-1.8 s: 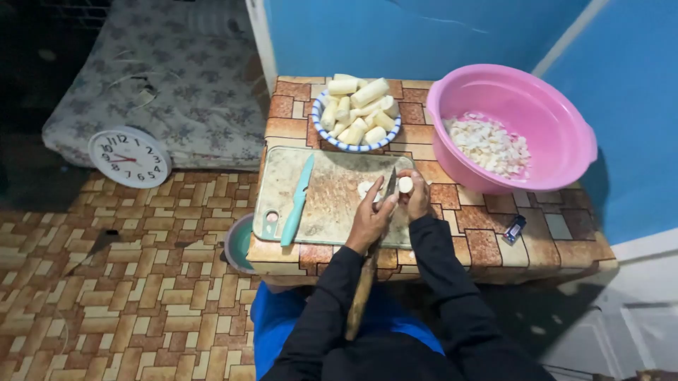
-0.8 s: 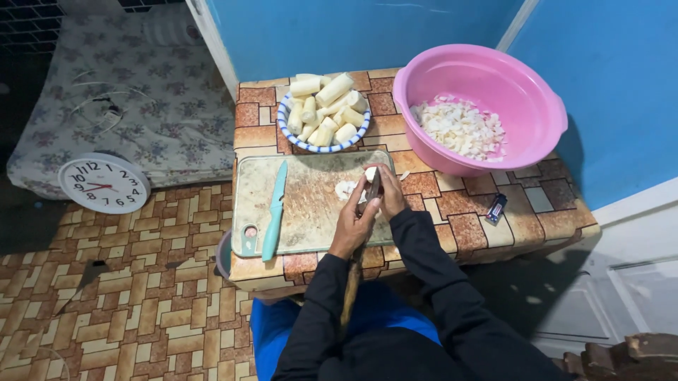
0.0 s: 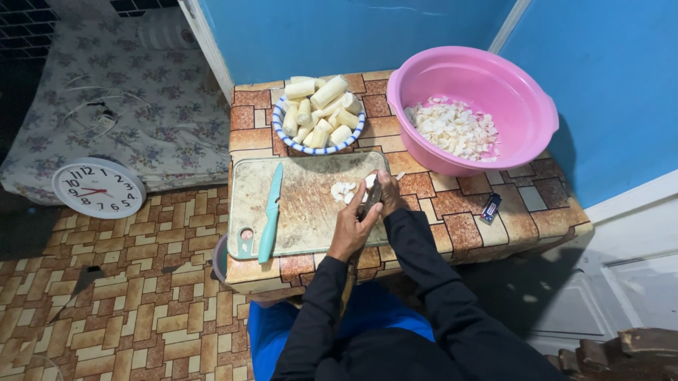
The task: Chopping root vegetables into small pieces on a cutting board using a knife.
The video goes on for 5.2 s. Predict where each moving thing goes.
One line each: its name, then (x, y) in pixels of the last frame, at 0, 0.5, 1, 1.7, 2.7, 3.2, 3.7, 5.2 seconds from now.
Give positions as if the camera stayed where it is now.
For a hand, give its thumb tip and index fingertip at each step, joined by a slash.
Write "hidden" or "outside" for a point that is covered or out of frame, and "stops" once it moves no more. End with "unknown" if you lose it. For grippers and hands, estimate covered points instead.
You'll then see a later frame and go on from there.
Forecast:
left hand: (379, 208)/(364, 181) (376, 205)/(363, 174) (380, 206)/(369, 177) (366, 199)/(365, 185) (380, 208)/(372, 180) (383, 206)/(373, 182) (381, 207)/(373, 185) (376, 205)/(364, 183)
right hand: (380, 169)/(363, 180) (376, 174)/(361, 186) (369, 197)/(361, 185) (379, 171)/(366, 180) (381, 174)/(373, 185) (381, 171)/(373, 186) (379, 166)/(375, 183) (365, 196)/(372, 171)

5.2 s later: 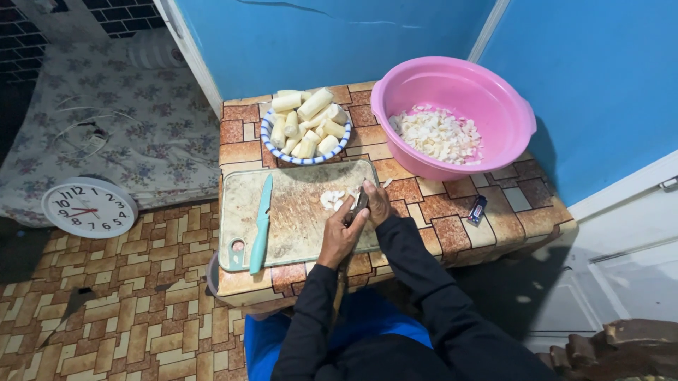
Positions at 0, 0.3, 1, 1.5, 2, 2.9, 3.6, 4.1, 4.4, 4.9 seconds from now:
left hand: (366, 212)/(354, 192) (351, 207)/(350, 194) (363, 214)/(346, 191) stops
right hand: (356, 205)/(362, 180) (362, 181)/(360, 200) (365, 186)/(355, 181) (365, 182)/(347, 193) (371, 181)/(357, 195) (362, 182)/(345, 193) (366, 195)/(354, 194) (354, 209)/(358, 191) (362, 188)/(357, 200) (366, 181)/(358, 197)

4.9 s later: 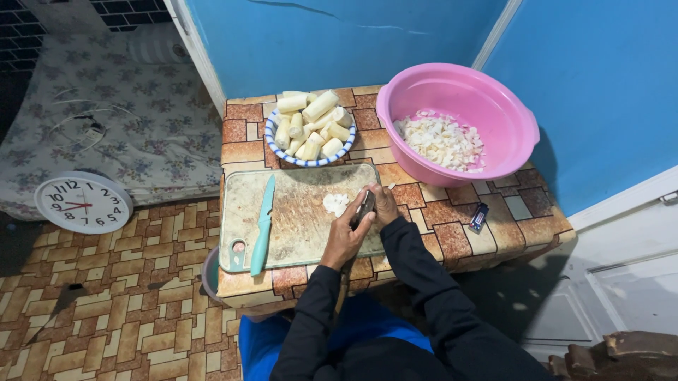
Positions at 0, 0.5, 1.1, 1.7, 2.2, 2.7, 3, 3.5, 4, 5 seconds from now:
left hand: (374, 215)/(366, 188) (370, 214)/(357, 189) (363, 211)/(358, 192) (355, 206)/(351, 195) (369, 216)/(354, 189) (371, 216)/(363, 188) (371, 216)/(366, 190) (360, 211)/(350, 193) (371, 217)/(358, 189) (370, 218)/(363, 190)
right hand: (371, 181)/(363, 197) (372, 177)/(365, 183) (373, 183)/(363, 192) (358, 195)/(358, 190) (361, 197)/(363, 182) (373, 190)/(363, 195) (364, 204)/(369, 185) (372, 177)/(360, 187) (353, 202)/(357, 197) (376, 194)/(358, 202)

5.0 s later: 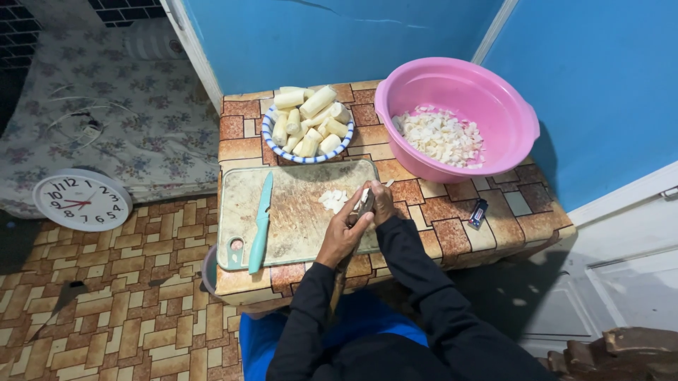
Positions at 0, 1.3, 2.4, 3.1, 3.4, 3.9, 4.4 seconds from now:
wooden-handled knife: (342, 264) (343, 264) (348, 264) (314, 282) (312, 282) (314, 279) (316, 276)
peeled cassava piece: (366, 195) (363, 194) (371, 191) (375, 204) (361, 206) (314, 213) (308, 216)
left hand: (369, 216)/(361, 187) (368, 213)/(357, 184) (355, 206)/(346, 189) (322, 207)/(327, 194) (313, 211)/(322, 209) (297, 209)/(321, 220) (304, 213)/(310, 219)
right hand: (375, 191)/(358, 200) (370, 180)/(357, 197) (377, 174)/(363, 193) (356, 215)/(363, 191) (341, 222)/(348, 190) (312, 225)/(314, 194) (343, 233)/(349, 198)

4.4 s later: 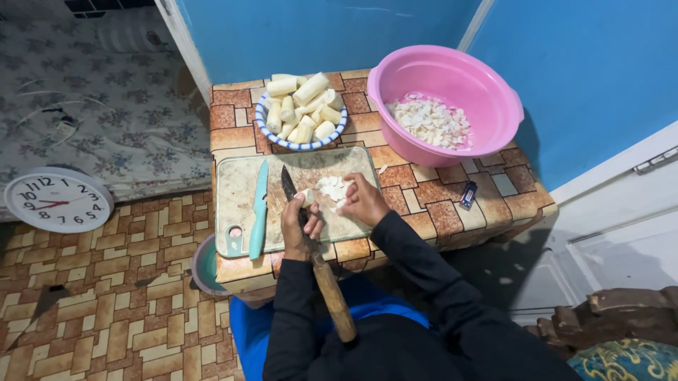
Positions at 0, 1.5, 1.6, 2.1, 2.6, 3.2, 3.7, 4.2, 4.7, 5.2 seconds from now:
handful of cassava slices: (334, 188) (349, 186) (355, 182) (441, 92) hidden hidden hidden hidden hidden hidden
few small cassava slices: hidden hidden hidden (349, 185) (349, 185) (349, 185) (349, 185) (341, 196) stops
left hand: (303, 193)/(309, 200) (307, 190)/(310, 196) (308, 189)/(311, 196) (309, 192)/(313, 198) (309, 187)/(313, 193) (315, 189)/(318, 191) (314, 191)/(318, 186) stops
right hand: (340, 214)/(344, 180) (340, 184)/(339, 173) (343, 180)/(342, 170) (427, 93)/(431, 81) (451, 108)/(446, 104) (398, 136)/(397, 137) (346, 192)/(334, 184) (336, 206)/(335, 200) (343, 206)/(341, 202) (339, 212)/(334, 190)

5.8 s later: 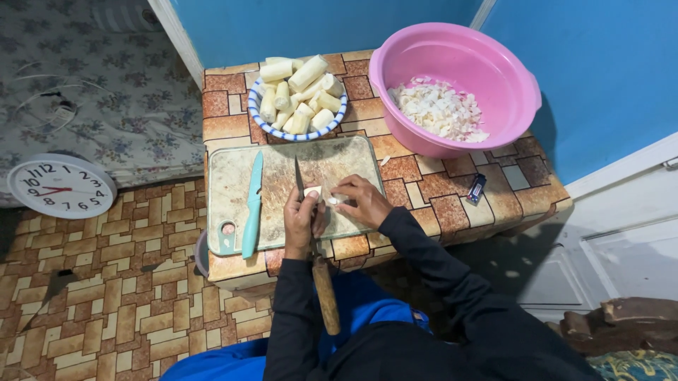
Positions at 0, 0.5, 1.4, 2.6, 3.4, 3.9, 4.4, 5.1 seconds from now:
few small cassava slices: (337, 199) (334, 204) (454, 105) hidden hidden hidden hidden hidden
tiny cassava chip: hidden hidden (341, 194) (341, 200) (339, 201) (442, 106) hidden hidden
right hand: (336, 210)/(331, 190) (332, 203)/(330, 201) (444, 101)/(445, 96) (343, 198)/(337, 190) (338, 202)/(338, 199) (429, 103)/(426, 96) (424, 130)/(426, 127) (384, 240)/(382, 236)

